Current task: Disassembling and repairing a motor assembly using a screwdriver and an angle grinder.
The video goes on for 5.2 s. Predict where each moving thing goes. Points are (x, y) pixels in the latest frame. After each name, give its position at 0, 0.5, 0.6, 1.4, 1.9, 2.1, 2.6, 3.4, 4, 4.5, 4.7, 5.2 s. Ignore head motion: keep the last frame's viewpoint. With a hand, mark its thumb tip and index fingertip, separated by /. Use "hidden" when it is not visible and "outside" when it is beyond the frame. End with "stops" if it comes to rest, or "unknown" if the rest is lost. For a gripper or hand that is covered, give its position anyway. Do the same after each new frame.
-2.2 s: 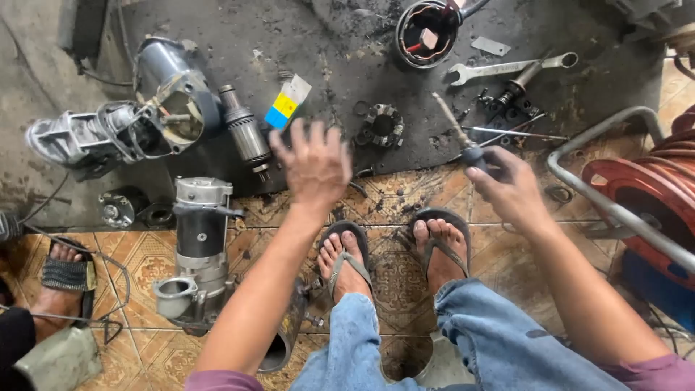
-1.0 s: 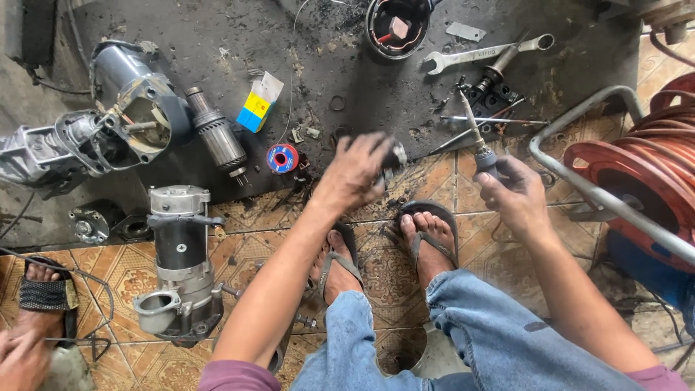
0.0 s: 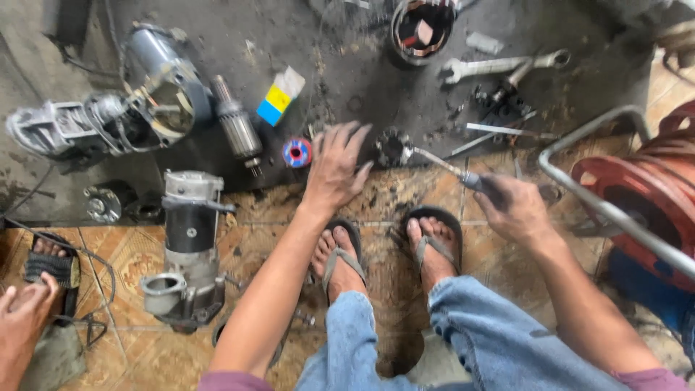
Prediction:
strand of solder wire: (312, 80) (311, 83) (319, 68) (315, 107) (312, 133) (317, 130) (322, 131) stops
left hand: (370, 166)/(367, 126) (342, 153)/(335, 131) (330, 123)/(323, 100) (369, 138)/(366, 144) (376, 162)/(376, 158) (378, 154)/(379, 151) stops
right hand: (478, 196)/(481, 181) (477, 191)/(478, 177) (475, 192)/(477, 179) (482, 193)/(481, 178) (475, 190)/(474, 173) (473, 188)/(471, 172) (471, 191)/(469, 177) (470, 189)/(467, 178) (470, 191)/(466, 183) (471, 189)/(467, 176) stops

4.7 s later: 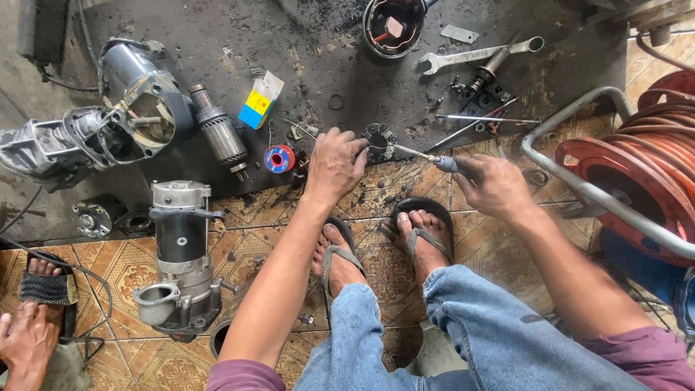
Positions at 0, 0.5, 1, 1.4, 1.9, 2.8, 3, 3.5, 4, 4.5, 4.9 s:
strand of solder wire: (305, 131) (305, 130) (308, 129) (304, 126) (302, 124) (308, 126) (307, 125) (306, 115) (306, 123) stops
left hand: (366, 150)/(367, 146) (366, 150)/(367, 147) (365, 154)/(361, 150) (363, 150)/(360, 147) (364, 150)/(357, 143) (367, 148)/(361, 144) (366, 143)/(360, 137) (365, 140)/(363, 131) (366, 143)/(365, 139) stops
right hand: (458, 176)/(455, 161) (457, 178)/(454, 162) (456, 176)/(455, 161) (458, 173)/(456, 158) (455, 173)/(454, 158) (454, 179)/(452, 165) (449, 183)/(448, 167) (448, 176)/(446, 163) (451, 173)/(448, 162) (449, 173)/(445, 164) (445, 174)/(442, 164)

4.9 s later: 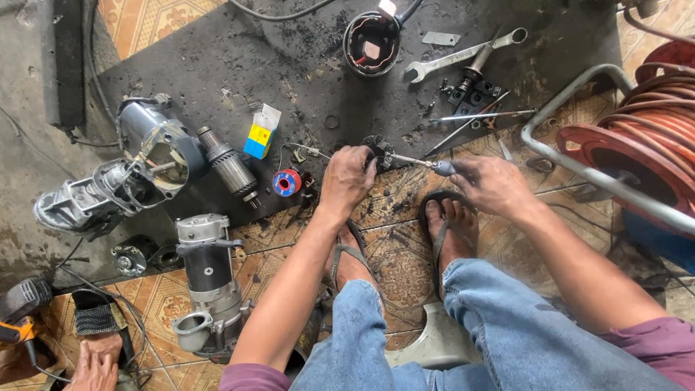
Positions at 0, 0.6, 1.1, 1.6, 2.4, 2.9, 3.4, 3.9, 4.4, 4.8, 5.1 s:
left hand: (373, 162)/(369, 161) (373, 161)/(368, 161) (373, 162)/(368, 162) (371, 156)/(370, 152) (364, 174)/(359, 147) stops

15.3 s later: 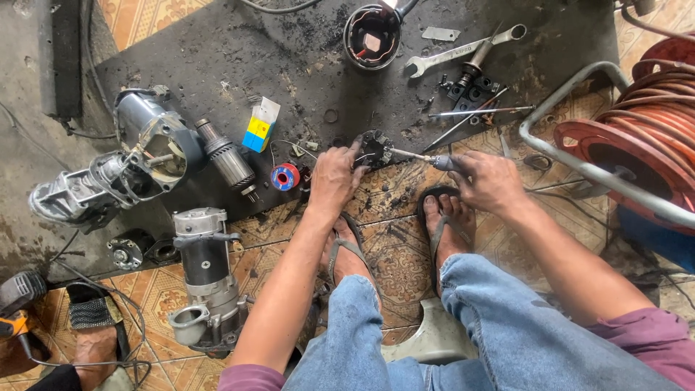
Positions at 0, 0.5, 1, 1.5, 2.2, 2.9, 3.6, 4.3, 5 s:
left hand: (363, 171)/(359, 143) (363, 171)/(359, 142) (364, 171)/(359, 142) (364, 171)/(359, 143) (358, 148)/(360, 136) (365, 156)/(365, 153) (371, 156)/(371, 153) (371, 157)/(371, 155) (367, 155)/(367, 149)

